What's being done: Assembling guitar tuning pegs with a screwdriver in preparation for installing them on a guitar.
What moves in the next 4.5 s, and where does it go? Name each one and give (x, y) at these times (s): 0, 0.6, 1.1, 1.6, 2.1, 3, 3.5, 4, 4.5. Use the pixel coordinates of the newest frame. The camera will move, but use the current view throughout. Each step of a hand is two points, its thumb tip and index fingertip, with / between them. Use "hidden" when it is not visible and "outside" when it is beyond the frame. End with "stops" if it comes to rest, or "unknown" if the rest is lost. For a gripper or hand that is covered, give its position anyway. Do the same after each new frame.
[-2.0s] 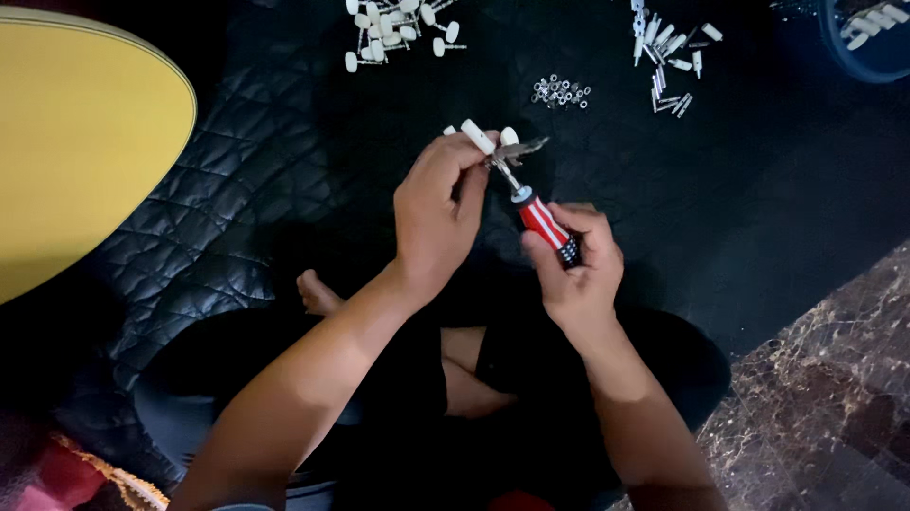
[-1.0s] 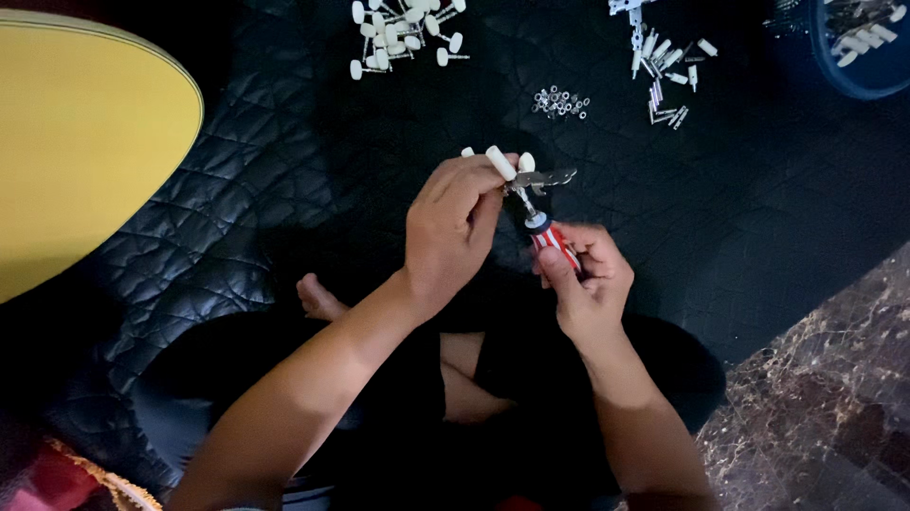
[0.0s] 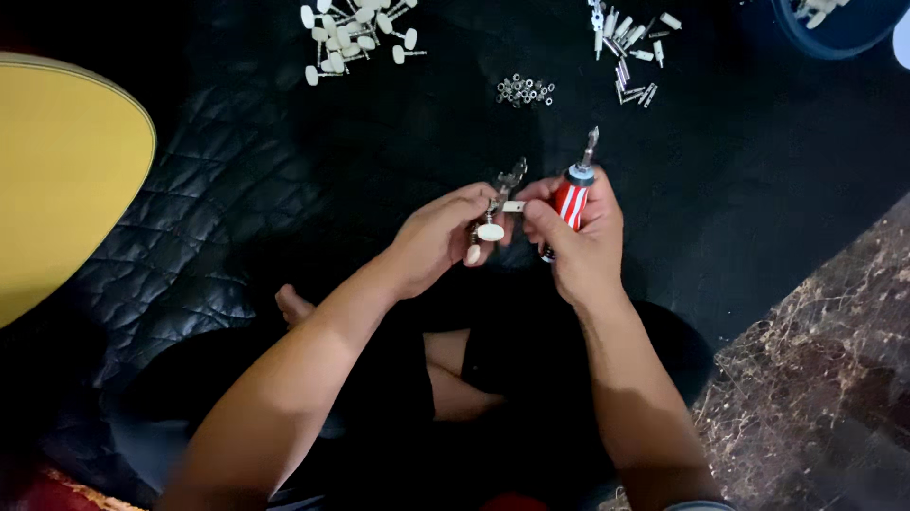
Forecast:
stars-and-stripes screwdriver: (572, 196) (574, 212) (582, 209) (588, 187) (514, 215) (500, 211) (498, 217) (510, 201) (507, 198)
metal tuner plate with white pegs: (492, 210) (493, 211) (509, 201) (494, 175) (460, 146) (461, 154) (463, 159) (452, 162) (447, 161)
left hand: (487, 203)/(504, 211) (488, 198)/(502, 217) (499, 199)/(524, 166) (491, 185)/(500, 159) (464, 165)/(456, 128) (450, 169)/(465, 139) (452, 171)/(467, 144) (444, 177)/(450, 150) (447, 163)/(454, 144)
right hand: (526, 202)/(555, 185) (519, 217)/(558, 193) (534, 206)/(577, 186) (557, 189)/(589, 166) (505, 228)/(509, 190) (500, 225)/(498, 192) (485, 224)/(500, 191) (498, 210)/(508, 194) (506, 203)/(521, 183)

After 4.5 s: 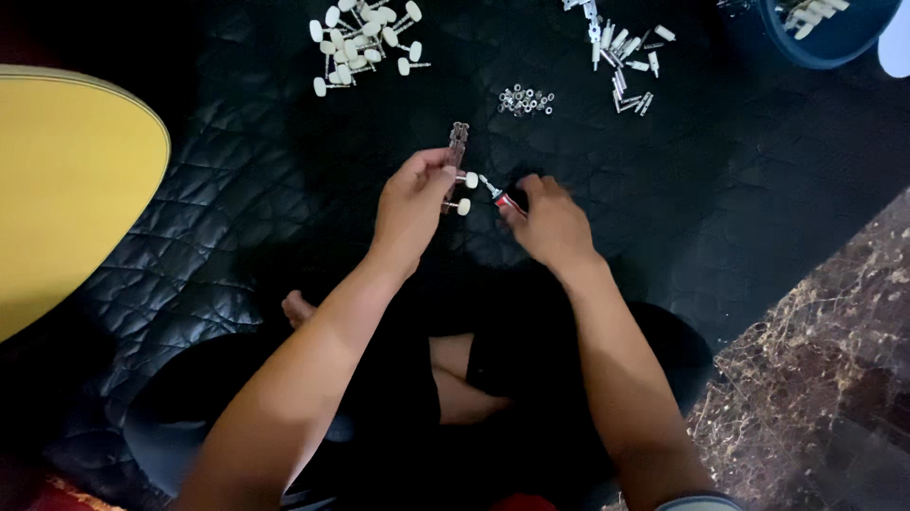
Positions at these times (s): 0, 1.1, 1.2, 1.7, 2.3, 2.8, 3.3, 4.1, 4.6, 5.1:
stars-and-stripes screwdriver: (508, 204) hidden hidden (512, 226) stops
metal tuner plate with white pegs: (451, 169) (417, 139) (415, 136) (438, 173) (493, 213) (505, 221) (505, 222) (478, 214) (462, 201) (446, 199)
tuning key with white button: (411, 67) hidden hidden (500, 211) (543, 216) (533, 223) (528, 223) (499, 223) (476, 217) (451, 197)
left hand: (451, 171)/(457, 153) (414, 128)/(427, 126) (414, 124)/(422, 122) (436, 148)/(456, 144) (500, 205)/(513, 199) (505, 216)/(520, 205) (508, 215)/(522, 205) (490, 203)/(492, 201) (470, 184)/(480, 196) (442, 170)/(464, 182)
right hand: (507, 210)/(521, 190) (416, 97)/(400, 71) (412, 103)/(411, 88) (506, 214)/(520, 196) (543, 221)/(558, 201) (530, 222)/(540, 203) (527, 222)/(534, 209) (494, 226)/(498, 209) (522, 196)/(537, 165) (607, 123)/(609, 101)

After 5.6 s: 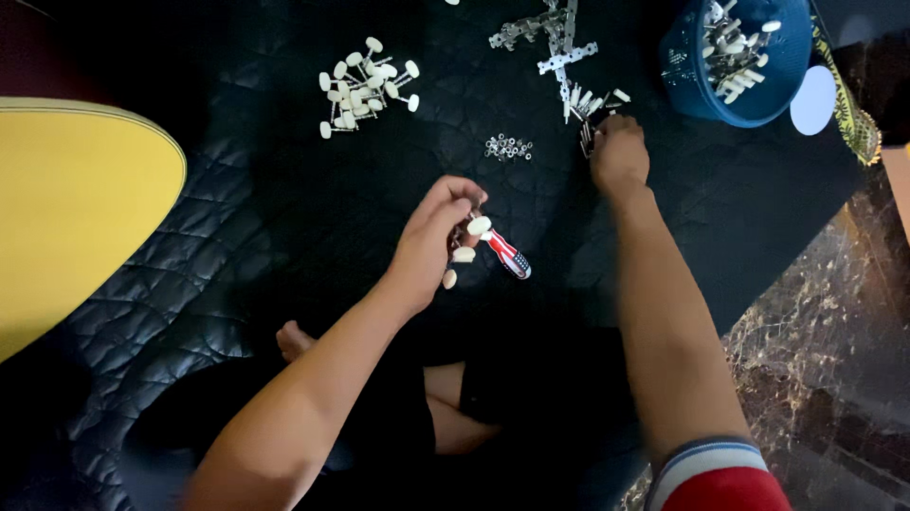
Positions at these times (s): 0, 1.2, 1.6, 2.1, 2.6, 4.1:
stars-and-stripes screwdriver: (502, 250) hidden hidden hidden (524, 219) hidden
metal tuner plate with white pegs: (459, 236) (485, 272) (487, 273) (497, 262) (452, 246) (450, 247)
tuning key with white button: (478, 226) (495, 277) (500, 279) (508, 271) (461, 258) (459, 258)
left hand: (462, 202)/(484, 197) (496, 250)/(516, 248) (495, 250)/(516, 246) (505, 245)/(525, 251) (456, 242)/(460, 235) (451, 249)/(458, 244)
right hand: (599, 134)/(603, 132) (528, 272)/(535, 256) (525, 268)/(529, 255) (514, 253)/(521, 241) (523, 231)/(533, 216) (500, 163)/(501, 163)

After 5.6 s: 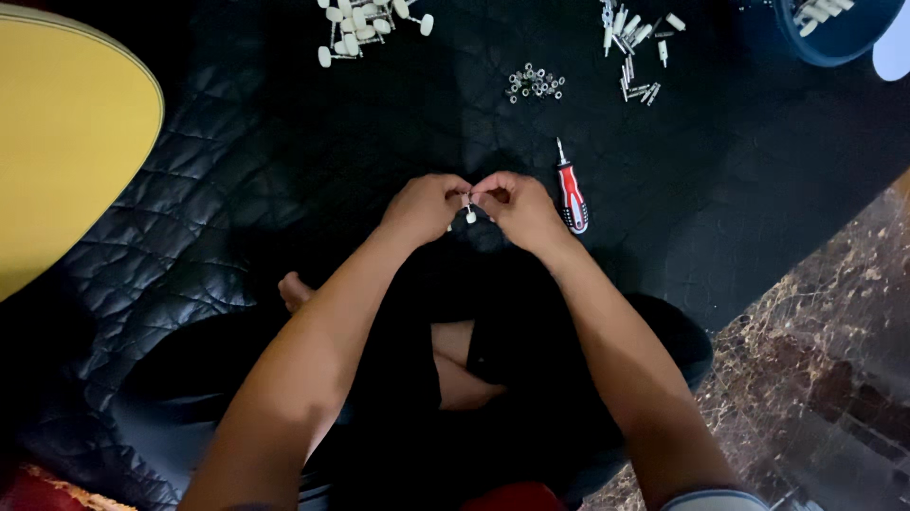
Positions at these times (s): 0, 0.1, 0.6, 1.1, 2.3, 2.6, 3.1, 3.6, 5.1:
right hand: (479, 199)/(474, 194) (476, 198)/(472, 193) (476, 199)/(470, 195) (470, 195)/(471, 191) (530, 102)/(528, 100) (489, 192)/(486, 187) (476, 200)/(475, 195) stops

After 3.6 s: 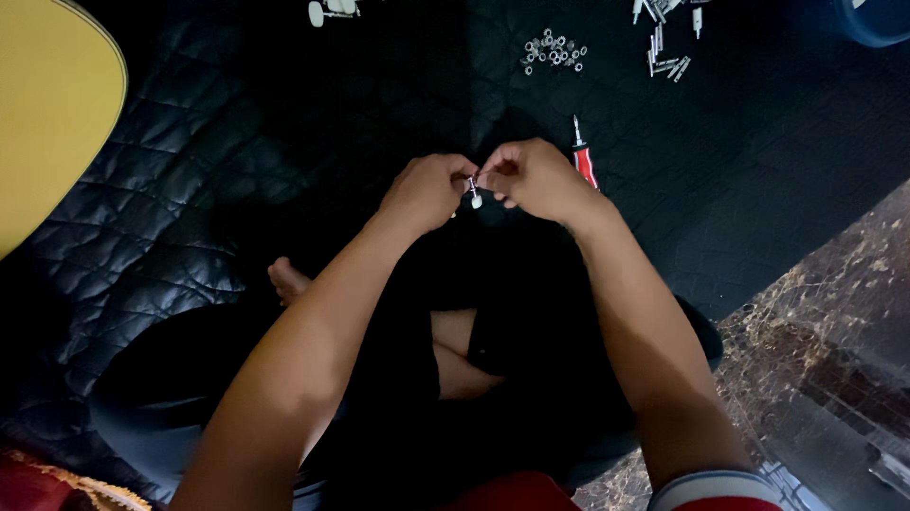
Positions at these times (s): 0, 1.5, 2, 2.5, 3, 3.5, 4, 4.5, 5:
stars-and-stripes screwdriver: (584, 168) (584, 168) (584, 168) (580, 155) (522, 218) (519, 217) (517, 215) (504, 195) (501, 187)
right hand: (485, 182)/(482, 179) (479, 183)/(479, 176) (481, 182)/(480, 176) (581, 188)/(592, 165) (525, 242)/(525, 210) (521, 241)/(524, 211) (524, 236)/(523, 209) (503, 227)/(508, 185) (509, 204)/(527, 186)

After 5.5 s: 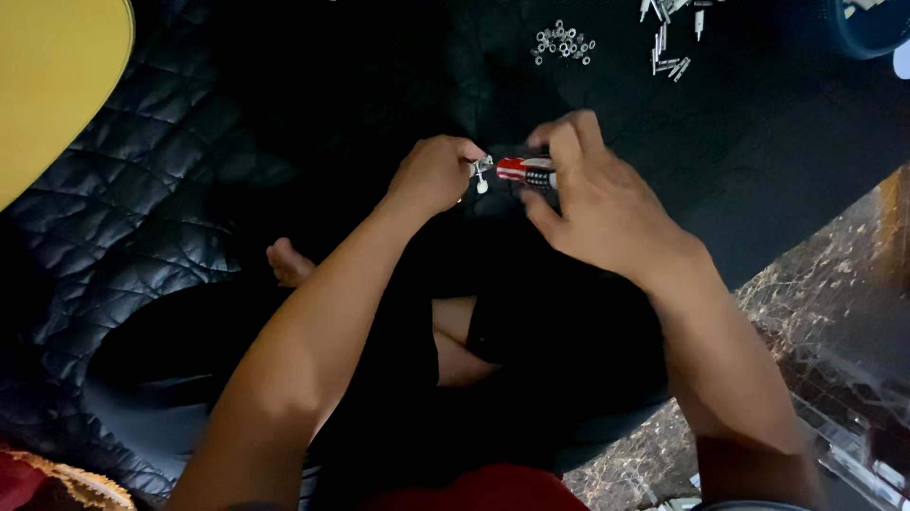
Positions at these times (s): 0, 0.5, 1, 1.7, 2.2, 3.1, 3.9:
right hand: (521, 198)/(530, 150) (522, 172)/(542, 152) (524, 192)/(518, 163) (520, 185)/(534, 158) (528, 200)/(518, 144) (514, 202)/(523, 150) (512, 189)/(535, 167)

